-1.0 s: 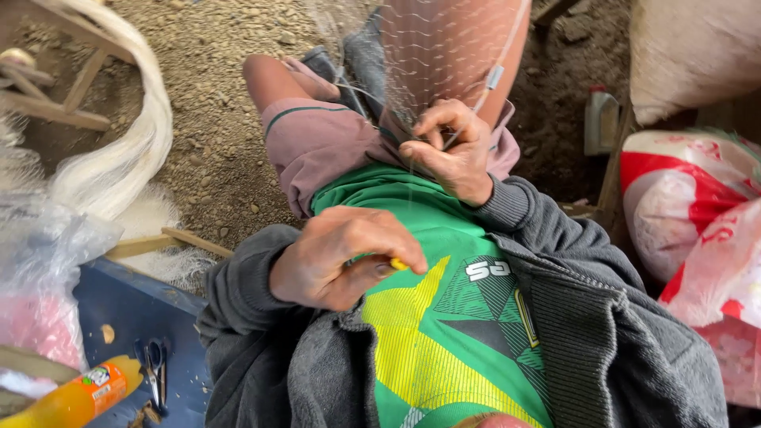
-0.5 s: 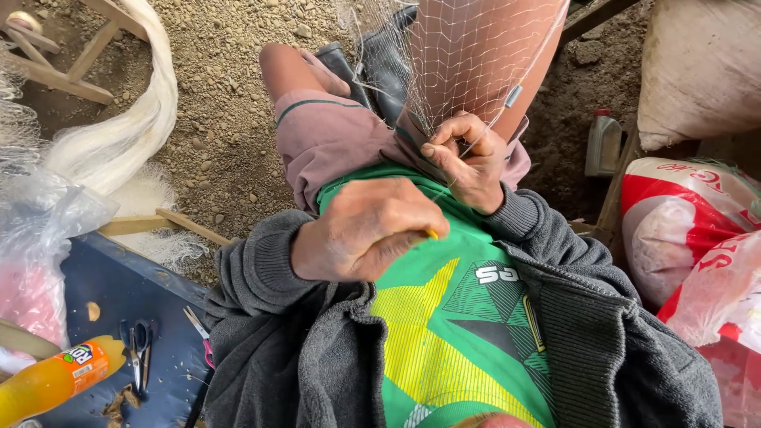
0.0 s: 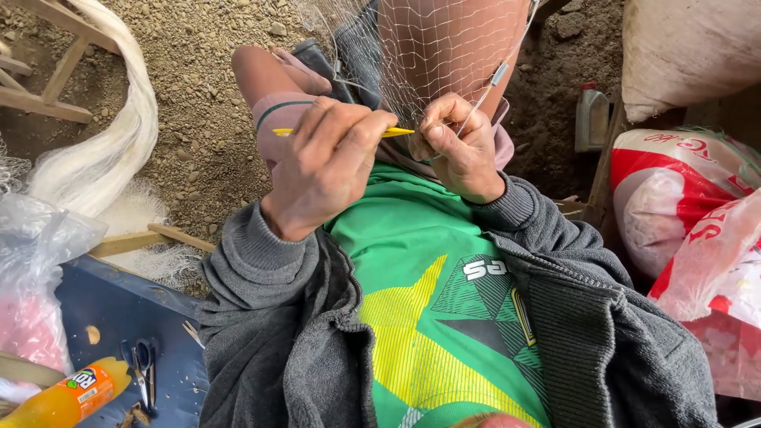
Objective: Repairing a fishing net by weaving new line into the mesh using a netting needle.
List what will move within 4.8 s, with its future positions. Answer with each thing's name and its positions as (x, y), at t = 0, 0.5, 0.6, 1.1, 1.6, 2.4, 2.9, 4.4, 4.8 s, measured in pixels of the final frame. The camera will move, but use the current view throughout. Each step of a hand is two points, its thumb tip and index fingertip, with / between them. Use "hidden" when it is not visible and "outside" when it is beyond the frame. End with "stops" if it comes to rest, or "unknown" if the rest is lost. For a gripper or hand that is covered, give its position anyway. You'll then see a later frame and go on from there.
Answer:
yellow netting needle: (345, 132) (362, 130) (369, 129) (393, 133) (295, 206) (388, 205) (380, 194) (487, 149) (571, 97)
fishing net with weighted edge line: (434, 57) (433, 57) (435, 55) (437, 46) (431, 59) (433, 68) (439, 53) (469, 83) (469, 83)
left hand: (375, 124)/(390, 115) (390, 122)/(398, 118) (391, 124)/(397, 118) (428, 146)/(444, 130) (300, 209)/(312, 198) (406, 191)/(422, 179) (410, 186)/(428, 166) (305, 159)/(292, 124) (321, 310)/(323, 302)
right hand: (431, 127)/(429, 126) (431, 126)/(429, 125) (432, 126)/(429, 125) (434, 145)/(437, 134) (422, 139)/(418, 132) (416, 153)/(412, 139) (407, 132)/(414, 130) (478, 157)/(458, 153) (554, 105)/(544, 106)

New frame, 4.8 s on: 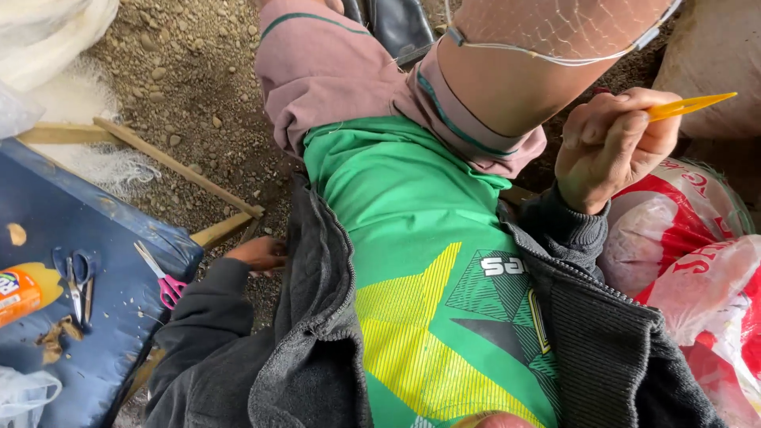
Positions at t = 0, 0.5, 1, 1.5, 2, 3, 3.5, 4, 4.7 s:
yellow netting needle: (660, 112) (659, 117) (567, 140) (545, 151) (647, 97) (719, 147) (687, 165) (670, 161) (602, 124)
pink-handled scissors: (163, 278) (163, 278) (163, 278) (132, 305) (170, 213) (430, 181) (508, 141) (513, 126) (446, 48)
fishing net with weighted edge line: (559, 26) (559, 26) (559, 26) (559, 26) (559, 26) (559, 26) (559, 26) (559, 26) outside
left hand: (295, 260)/(296, 251) (309, 218)/(305, 202) (80, 262)/(55, 264) (151, 292)/(141, 300) (134, 193)/(156, 204) (424, 218)/(456, 184) (495, 188)/(530, 134) (504, 159)/(532, 124) (471, 84)/outside
right hand: (640, 116)/(621, 111) (644, 122)/(622, 117) (522, 93)/(508, 94) (525, 88)/(512, 86) (605, 91)/(600, 79) (663, 137)/(644, 135) (626, 155)/(620, 150) (616, 152)/(609, 148) (582, 114)/(546, 104)

